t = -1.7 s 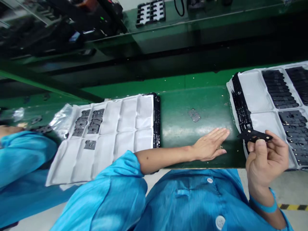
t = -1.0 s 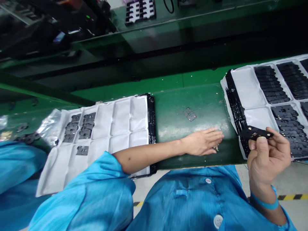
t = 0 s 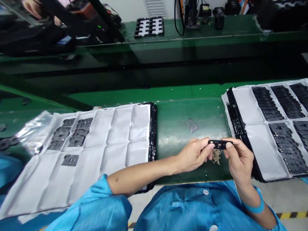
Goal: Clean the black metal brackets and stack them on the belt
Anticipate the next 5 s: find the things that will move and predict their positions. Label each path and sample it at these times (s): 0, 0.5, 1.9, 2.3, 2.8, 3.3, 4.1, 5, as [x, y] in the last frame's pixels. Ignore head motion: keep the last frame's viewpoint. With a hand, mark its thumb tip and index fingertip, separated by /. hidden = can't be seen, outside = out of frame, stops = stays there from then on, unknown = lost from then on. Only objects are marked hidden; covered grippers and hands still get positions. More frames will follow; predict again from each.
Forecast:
black metal bracket: [219, 144] [216, 142] [214, 141] [213, 140] [209, 140] [207, 141] stops
left hand: [214, 145]/[211, 157] [211, 142]/[208, 155] [208, 141]/[205, 154] [207, 141]/[204, 153] [202, 136]/[200, 147] [201, 136]/[198, 145] [201, 135]/[197, 145] [199, 138]/[196, 145]
right hand: [226, 143]/[222, 143] [222, 141]/[218, 140] [219, 139]/[213, 141] [219, 144]/[213, 141] [214, 143]/[209, 141] [213, 145]/[206, 142] stops

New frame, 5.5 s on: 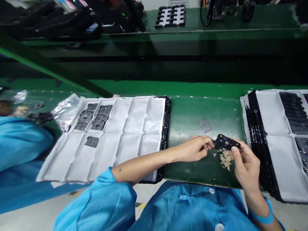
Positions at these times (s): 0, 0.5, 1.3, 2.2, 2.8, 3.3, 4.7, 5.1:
black metal bracket: [227, 143] [221, 142] [220, 144] [221, 146] [219, 145] [219, 147] [217, 150] [223, 148]
left hand: [210, 152]/[214, 150] [215, 139]/[220, 139] [217, 138]/[219, 141] [218, 141]/[219, 142] [217, 140]/[218, 143] [217, 143]/[219, 144] [212, 144]/[212, 148] [223, 143]/[214, 142]
right hand: [232, 148]/[228, 143] [226, 148]/[221, 142] [224, 148]/[220, 143] [227, 146]/[222, 144] [226, 146]/[220, 143] [227, 146]/[220, 145] [225, 149]/[219, 147] [228, 152]/[221, 146]

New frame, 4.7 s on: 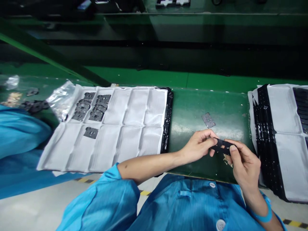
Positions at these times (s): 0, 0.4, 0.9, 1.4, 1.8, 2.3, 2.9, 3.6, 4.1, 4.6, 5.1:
black metal bracket: [223, 147] [230, 146] [297, 181] [296, 194] stops
black metal bracket: [208, 120] [208, 120] [208, 120] [208, 120] [208, 121] [208, 121] [222, 135] [229, 141] stops
left hand: [218, 141]/[217, 145] [231, 141]/[220, 139] outside [296, 186]/[296, 187] [251, 126]/[252, 126] [205, 127]/[208, 119] [223, 138]/[217, 141] [222, 143]/[217, 145] stops
right hand: [231, 147]/[225, 144] [235, 150]/[228, 143] [222, 163]/[214, 162] [221, 165]/[213, 168] [230, 156]/[221, 151] [230, 141]/[225, 136] [230, 138]/[226, 135] [232, 141]/[225, 140] unknown

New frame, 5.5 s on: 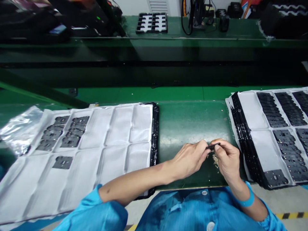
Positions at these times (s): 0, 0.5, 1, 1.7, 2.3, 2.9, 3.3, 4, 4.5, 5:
black metal bracket: [212, 147] [212, 146] [209, 145] [209, 143] [207, 144] [207, 143] [205, 139] [220, 137] [216, 137] [215, 137]
left hand: [208, 150]/[205, 154] [207, 150]/[204, 153] [206, 147]/[201, 150] [203, 143]/[207, 144] [203, 136]/[205, 144] [203, 139]/[206, 145] [201, 135]/[204, 140] [209, 143]/[209, 140] [209, 133]/[211, 136] [208, 133]/[211, 136]
right hand: [215, 145]/[210, 146] [215, 145]/[210, 145] [217, 149]/[209, 141] [215, 147]/[211, 152] [213, 149]/[208, 154] [214, 148]/[209, 154] [215, 143]/[208, 148] [225, 141]/[221, 145] [221, 143]/[218, 142] [221, 143]/[217, 143]

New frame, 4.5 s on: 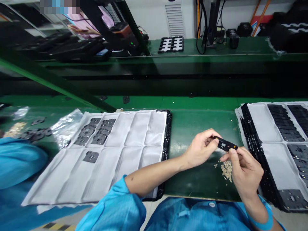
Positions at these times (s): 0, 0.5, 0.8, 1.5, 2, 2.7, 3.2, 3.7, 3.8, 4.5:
black metal bracket: [226, 145] [224, 145] [223, 145] [234, 141] [227, 142] [232, 142] [229, 143] [230, 146] [230, 147] [226, 149]
left hand: [219, 141]/[221, 143] [218, 140]/[220, 144] [216, 140]/[220, 143] [217, 140]/[218, 137] [222, 141]/[223, 142] [223, 139]/[227, 136] [224, 137]/[223, 137] [226, 144]/[224, 141] [226, 143]/[225, 142] [224, 141]/[221, 144]
right hand: [230, 151]/[227, 151] [230, 151]/[226, 151] [230, 151]/[225, 152] [245, 148]/[232, 151] [239, 146]/[229, 150] [238, 148]/[236, 149] [236, 147]/[229, 149] [236, 151]/[230, 156] [235, 151]/[230, 157] [230, 155]/[226, 158]

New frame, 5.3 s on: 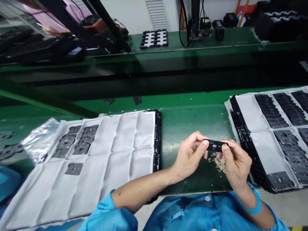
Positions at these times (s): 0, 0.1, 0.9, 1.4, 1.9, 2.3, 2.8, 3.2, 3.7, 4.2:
black metal bracket: [215, 146] [215, 146] [213, 151] [215, 151] [209, 153] [211, 153] [213, 152] [226, 143] [276, 172] [273, 174]
left hand: [211, 141]/[207, 145] [210, 142]/[207, 146] [211, 147]/[206, 150] [211, 150]/[207, 152] [205, 147]/[206, 151] [207, 149]/[207, 152] [210, 145]/[205, 152] [229, 142]/[220, 138] [284, 170]/[284, 166] [278, 171]/[278, 166]
right hand: [223, 145]/[217, 146] [223, 146]/[216, 146] [222, 147]/[216, 145] [221, 146]/[217, 147] [218, 151]/[211, 152] [219, 151]/[212, 150] [220, 151]/[212, 150] [212, 164]/[207, 164] [209, 173]/[204, 175] [206, 173]/[201, 174]

